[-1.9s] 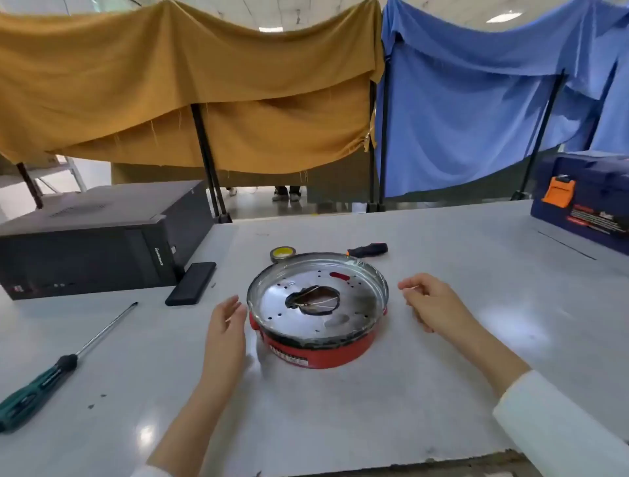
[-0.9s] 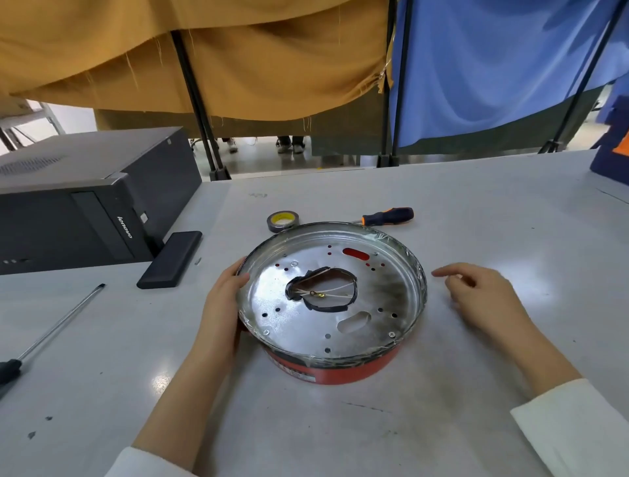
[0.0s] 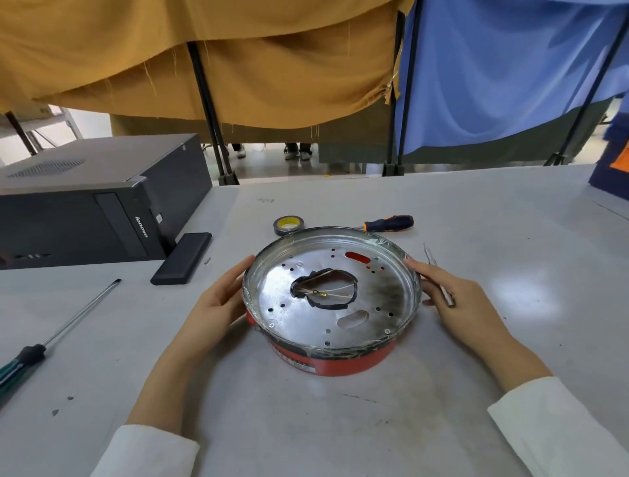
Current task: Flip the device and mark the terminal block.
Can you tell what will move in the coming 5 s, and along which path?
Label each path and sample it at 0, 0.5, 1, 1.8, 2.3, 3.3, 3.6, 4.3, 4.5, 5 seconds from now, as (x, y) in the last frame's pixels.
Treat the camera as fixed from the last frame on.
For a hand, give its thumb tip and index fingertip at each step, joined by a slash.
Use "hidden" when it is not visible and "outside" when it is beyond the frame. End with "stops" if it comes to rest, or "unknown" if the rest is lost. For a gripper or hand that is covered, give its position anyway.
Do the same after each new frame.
round red and metal appliance base with wiring: (332, 300) (347, 284) (347, 235) (348, 336) (350, 338) (348, 352) (349, 351) (359, 369) stops
silver pen-shaped craft knife: (439, 277) (474, 254) (466, 231) hidden hidden hidden (408, 265) (364, 248) (374, 249) (371, 254)
left hand: (250, 285)/(255, 256) (251, 270)/(251, 248) (250, 239)/(273, 253) (285, 291)/(292, 287) (282, 274)/(277, 261) (287, 282)/(291, 263) (307, 277)/(305, 253) (334, 273)/(344, 263) stops
right hand: (424, 282)/(403, 258) (448, 235)/(434, 215) (450, 227)/(435, 221) (415, 276)/(439, 314) (420, 300)/(427, 308) (400, 279)/(396, 276) (397, 275)/(390, 270) (372, 203)/(341, 248) (344, 240)/(353, 260) (342, 244)/(362, 256)

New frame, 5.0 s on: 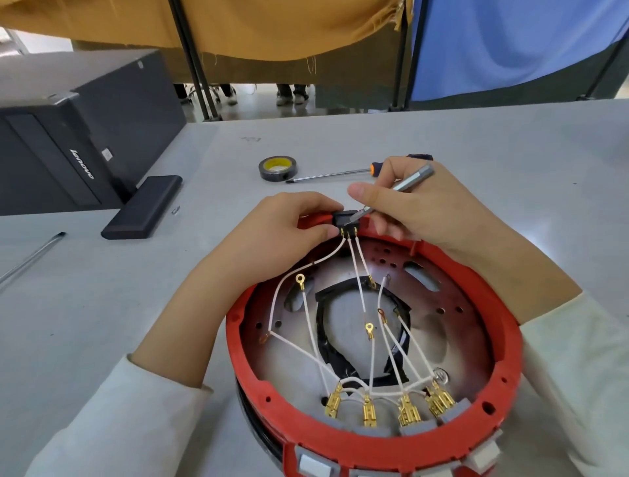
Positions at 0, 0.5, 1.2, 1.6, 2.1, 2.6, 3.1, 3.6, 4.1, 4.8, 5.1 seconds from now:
silver pen-shaped craft knife: (389, 195) (386, 197) (383, 191) (372, 183) (376, 188) (377, 188) (376, 186) (372, 183) (376, 184) stops
left hand: (337, 227)/(347, 207) (337, 227)/(349, 206) (336, 229)/(351, 206) (337, 233)/(348, 209) (336, 232)/(347, 206) (337, 232)/(346, 207) (337, 235)/(346, 207) (325, 236)/(344, 209) (317, 231)/(352, 209) stops
right hand: (347, 181)/(376, 198) (341, 188)/(373, 204) (340, 188)/(364, 201) (336, 169)/(362, 212) (343, 178)/(367, 202) (343, 174)/(366, 201) (345, 170)/(357, 203) (341, 166)/(353, 200) (332, 179)/(365, 190) (341, 177)/(367, 194) (344, 176)/(368, 193)

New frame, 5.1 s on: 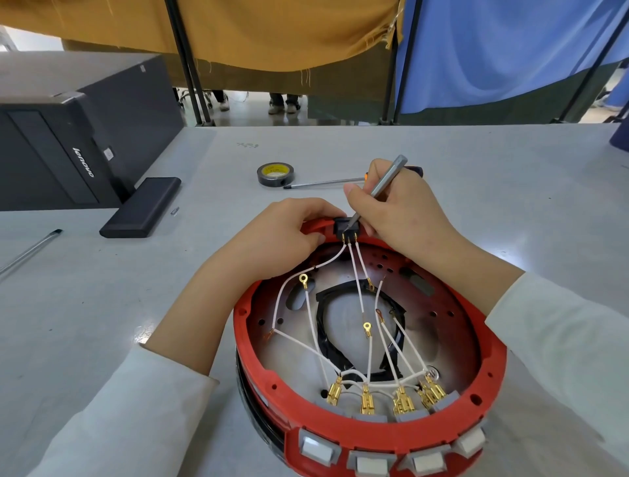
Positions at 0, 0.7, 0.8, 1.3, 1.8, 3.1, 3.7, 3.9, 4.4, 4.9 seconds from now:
round red and metal appliance base with wiring: (369, 345) (369, 341) (369, 342) (370, 341) (369, 340) (372, 342) (371, 342) (370, 342) (360, 348) (354, 345)
silver pen-shaped craft knife: (375, 193) (361, 186) (358, 184) (348, 185) (366, 189) (361, 189) (357, 188) (371, 177) (391, 203) (394, 210)
right hand: (345, 183)/(367, 199) (339, 187)/(358, 193) (338, 189)/(356, 191) (334, 189)/(351, 188) (344, 188)/(361, 195) (341, 188)/(359, 196) (339, 190)/(358, 195) (346, 171)/(367, 182) (343, 199)/(376, 213) (366, 197)/(396, 208)

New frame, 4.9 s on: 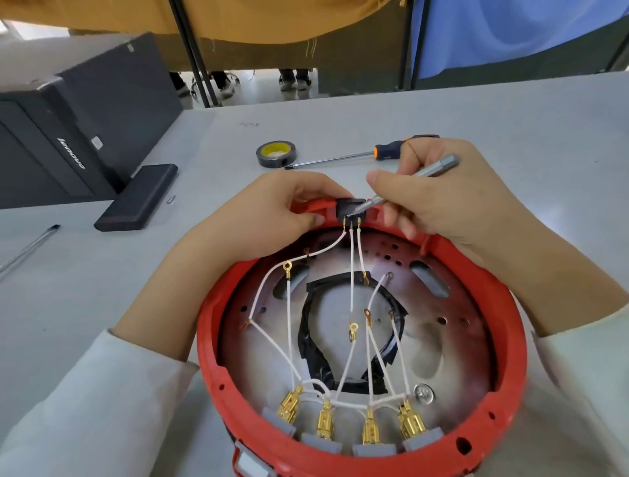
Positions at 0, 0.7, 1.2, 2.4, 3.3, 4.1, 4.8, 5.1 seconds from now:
silver pen-shaped craft knife: (402, 186) (399, 187) (393, 192) (405, 217) (402, 212) (395, 197) stops
right hand: (368, 173)/(404, 184) (366, 177)/(392, 191) (355, 181)/(388, 193) (375, 219)/(384, 223) (373, 216)/(382, 217) (361, 190)/(399, 199) (363, 188)/(390, 196) (359, 192)/(388, 199)

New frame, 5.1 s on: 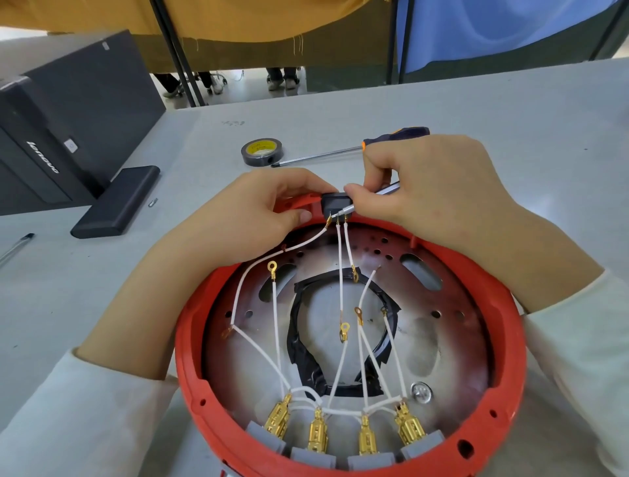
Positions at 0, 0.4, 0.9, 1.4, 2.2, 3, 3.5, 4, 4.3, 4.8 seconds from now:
silver pen-shaped craft knife: (384, 191) (396, 184) (387, 200) (404, 194) (378, 191) (406, 208) (407, 206) (404, 200) (401, 194) (398, 188)
left hand: (310, 212)/(341, 194) (312, 215)/(341, 194) (349, 223)/(344, 189) (325, 220)/(338, 185) (315, 208)/(342, 196) stops
right hand: (346, 186)/(376, 192) (356, 174)/(387, 187) (345, 201)/(369, 202) (376, 198)/(391, 193) (362, 192)/(357, 195) (375, 205)/(379, 206) (374, 204)/(376, 205) (371, 204)/(379, 201) (374, 199)/(378, 202) (368, 198)/(375, 200)

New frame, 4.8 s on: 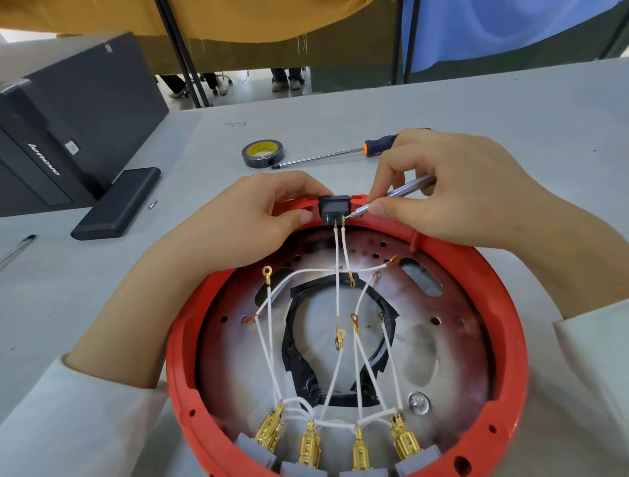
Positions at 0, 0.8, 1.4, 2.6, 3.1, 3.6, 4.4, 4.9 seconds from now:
silver pen-shaped craft knife: (397, 193) (400, 202) (398, 205) (395, 190) (400, 198) (400, 201) (384, 197) (401, 201)
right hand: (366, 203)/(373, 205) (376, 202)/(360, 198) (371, 204)/(362, 204) (362, 202)/(363, 205) (368, 200)/(358, 204) (371, 206)/(366, 205) (335, 222)/(362, 215) (360, 207)/(379, 206)

